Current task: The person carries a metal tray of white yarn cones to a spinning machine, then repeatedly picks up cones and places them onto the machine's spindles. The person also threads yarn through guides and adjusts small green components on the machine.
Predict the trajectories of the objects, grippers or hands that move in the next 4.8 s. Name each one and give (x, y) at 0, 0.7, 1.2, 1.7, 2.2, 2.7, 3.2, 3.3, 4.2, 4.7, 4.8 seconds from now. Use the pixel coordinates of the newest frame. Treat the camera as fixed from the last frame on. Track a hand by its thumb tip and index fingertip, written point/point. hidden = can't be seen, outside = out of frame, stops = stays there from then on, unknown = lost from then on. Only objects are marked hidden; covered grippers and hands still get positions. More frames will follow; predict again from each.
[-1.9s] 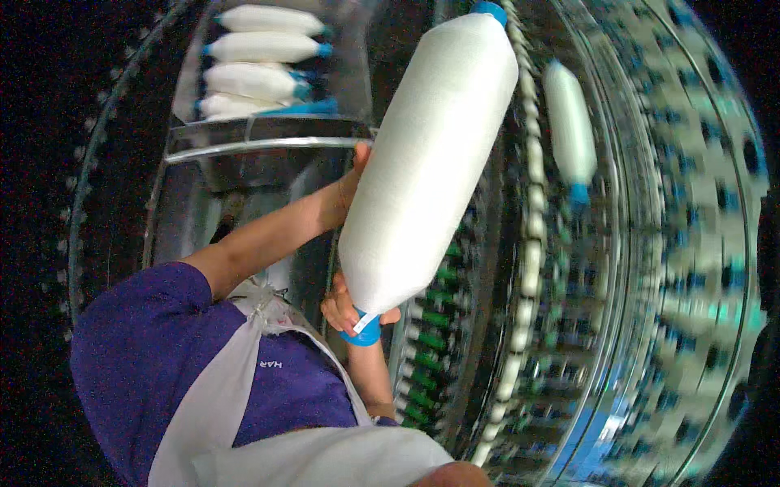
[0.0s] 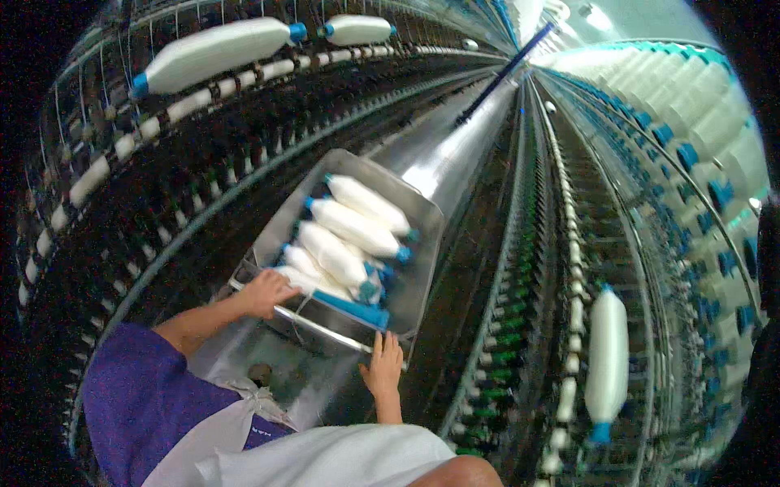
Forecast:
metal cart: (345, 250) (395, 203) (428, 173) (446, 144) (457, 133) (467, 120) (471, 113) stops
white yarn cone, teal core: (331, 253) (331, 253) (331, 253) (331, 253) (331, 253) (331, 253) (331, 253) (331, 253) (331, 253) (461, 109) (465, 106)
left hand: (274, 307)/(301, 282) (328, 218)/(358, 206) (379, 180)/(402, 170) (410, 145)/(428, 138) (430, 131)/(444, 126) (461, 113)/(468, 111) (521, 75)/(523, 76) (523, 77)/(525, 78) (469, 114)/(475, 109) stops
right hand: (366, 369)/(380, 340) (396, 274)/(408, 250) (435, 222)/(445, 201) (454, 183)/(461, 167) (465, 162)/(471, 150) (479, 145)/(484, 134) (483, 129)/(487, 121) (484, 128)/(487, 120) (488, 124)/(488, 124) (470, 121)/(467, 122) (473, 114)/(469, 118)

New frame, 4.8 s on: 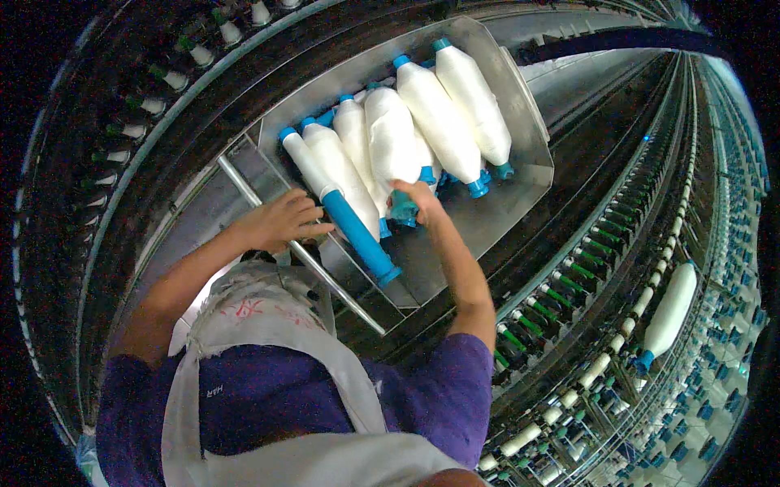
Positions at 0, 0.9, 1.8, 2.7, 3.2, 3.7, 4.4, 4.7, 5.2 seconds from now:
metal cart: (396, 170) (414, 165) (414, 165) (422, 140) (486, 96) (550, 48) (590, 37) (600, 39) (612, 39)
white yarn cone, teal core: (392, 139) (472, 354) outside outside hidden hidden hidden hidden hidden
left hand: (287, 242)/(329, 225) (424, 364)/(433, 367) (247, 286)/(251, 263) (288, 190)/(335, 187) (373, 122)/(426, 112) (486, 42)/(526, 46) (552, 19)/(577, 27) (565, 17)/(587, 25) (589, 28)/(608, 34)
right hand: (392, 186)/(396, 179) (319, 418)/(338, 396) outside (377, 289)/(411, 267) (454, 219)/(484, 196) (541, 135)/(565, 119) (588, 88)/(602, 79) (597, 80)/(610, 73) (650, 95)/(656, 93)

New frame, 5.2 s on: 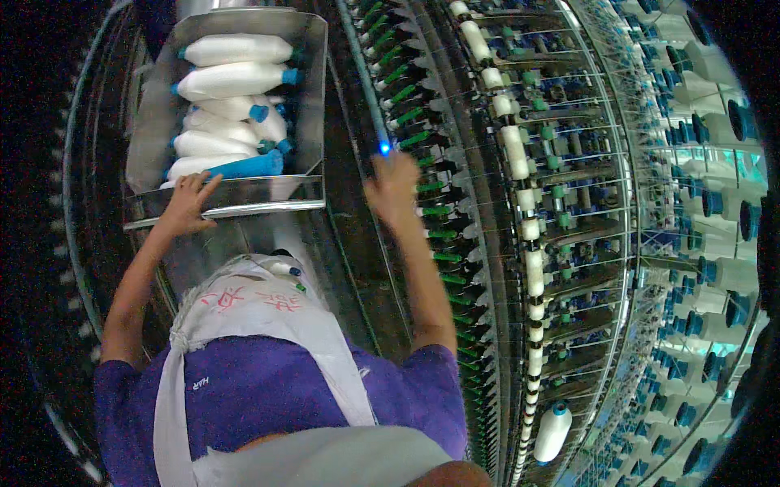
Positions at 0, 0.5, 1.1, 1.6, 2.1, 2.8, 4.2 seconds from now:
metal cart: (232, 116) (257, 61) (239, 38) (237, 36) (228, 34) (225, 40) (228, 9)
left hand: (208, 223)/(218, 175) (237, 143)/(258, 109) (251, 105)/(264, 75) (233, 99)/(249, 66) (240, 101)/(255, 68) (238, 104)/(252, 68) (196, 72)/(210, 38)
right hand: (375, 182)/(379, 157) (556, 106)/(559, 103) (537, 109)/(549, 111) (509, 118)/(510, 117) (502, 122)/(503, 125) (417, 86)/(408, 64) (267, 61)/(264, 36)

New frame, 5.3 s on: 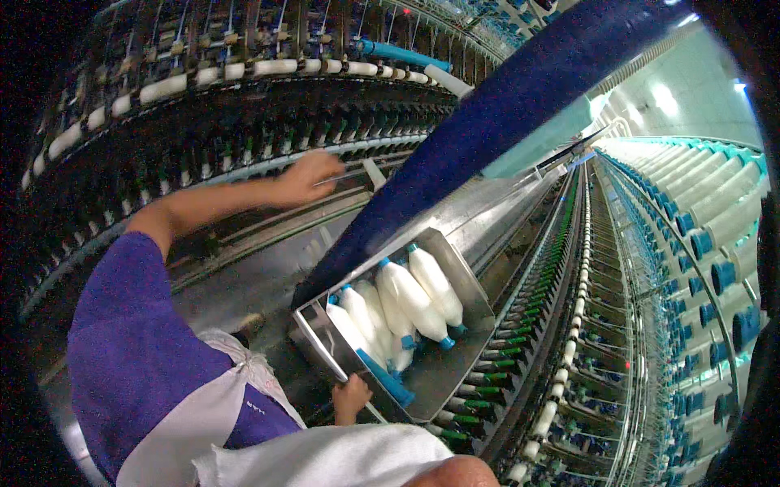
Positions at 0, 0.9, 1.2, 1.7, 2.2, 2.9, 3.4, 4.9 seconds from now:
metal cart: (396, 323) (406, 312) (409, 316) (421, 316) (421, 311) (414, 314) stops
white yarn cone, blue core: (413, 301) (413, 301) (413, 301) (413, 301) (416, 299) (416, 312) (478, 347) (598, 369)
empty blue bobbin tube: (405, 56) (408, 42) (301, 140) (374, 329) (387, 316) stops
left hand: (332, 187)/(340, 175) (359, 69)/(351, 51) (290, 226)/(287, 190) (353, 310)/(376, 303) (351, 342)/(353, 336) (371, 330)/(369, 330) (456, 320)/(471, 346) (286, 324)/(292, 307)
right hand: (340, 382)/(348, 382) (355, 377)/(370, 373) (358, 378)/(370, 370) (360, 377)/(372, 363) (451, 344)/(462, 330) (426, 339)/(416, 344) (402, 409)/(400, 399) (580, 417)/(604, 412)

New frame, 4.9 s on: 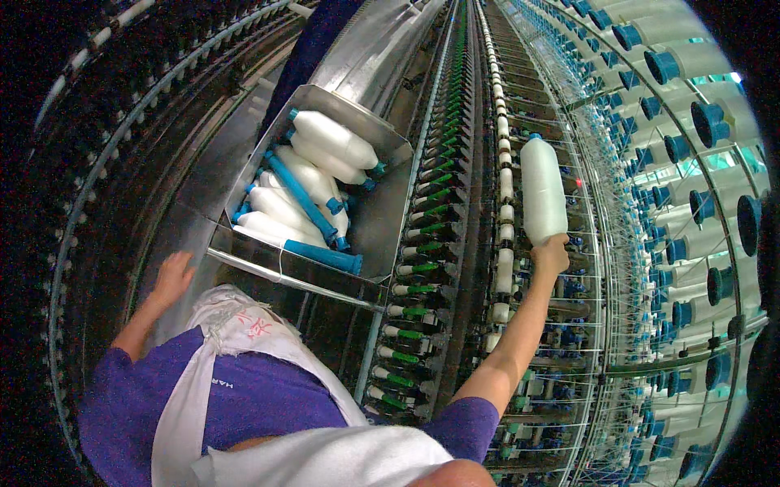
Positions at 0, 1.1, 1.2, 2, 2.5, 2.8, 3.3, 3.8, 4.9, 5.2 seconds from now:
metal cart: (317, 201) (318, 195) (317, 196) (291, 244) (258, 293) (253, 302) (256, 257) (268, 156) (319, 65) (321, 57)
left hand: (194, 278)/(190, 258) (228, 267)/(258, 238) (227, 264)/(258, 236) (185, 276)/(214, 260) (141, 342)/(163, 322) (162, 377)/(179, 353) (195, 352)/(208, 322) (189, 243)/(212, 208) (234, 109)/(263, 88) (243, 94)/(271, 77)
right hand: (539, 249)/(564, 241) (328, 289)/(328, 260) (328, 288)/(328, 259) (279, 330)/(284, 303) (226, 391)/(228, 366) (250, 405)/(252, 378) (292, 349)/(288, 321) (285, 252)/(286, 222) (342, 56)/(340, 48) (416, 5)/outside

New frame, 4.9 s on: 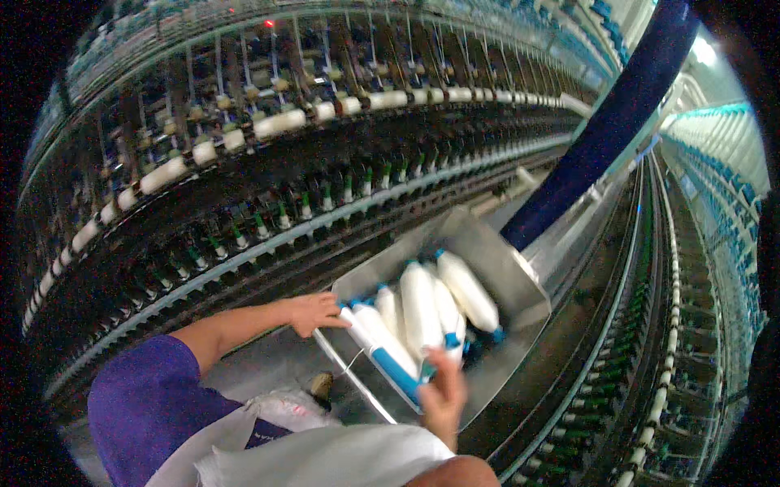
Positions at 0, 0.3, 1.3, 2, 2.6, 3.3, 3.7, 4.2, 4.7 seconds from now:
metal cart: (439, 317) (446, 303) (456, 302) (440, 306) (440, 306) (440, 306) (465, 288) (474, 273) (500, 254)
white yarn cone, teal core: (420, 310) (420, 310) (454, 310) (335, 200) (228, 110) (191, 123) stops
left hand: (313, 328)/(354, 320) (327, 316)/(368, 310) (337, 323)/(363, 299) (277, 246)/(298, 208) (184, 157)/(189, 155) (300, 318)/(299, 306) (354, 331)/(370, 296) (394, 307)/(424, 301) (420, 275)/(446, 266)
right hand: (418, 386)/(433, 353) (527, 465)/(549, 428) (467, 375)/(462, 377) (365, 355)/(336, 334) (274, 191)/(273, 162) (275, 95)/(260, 52) (428, 380)/(450, 341) (458, 371)/(469, 344) (485, 327)/(492, 302)

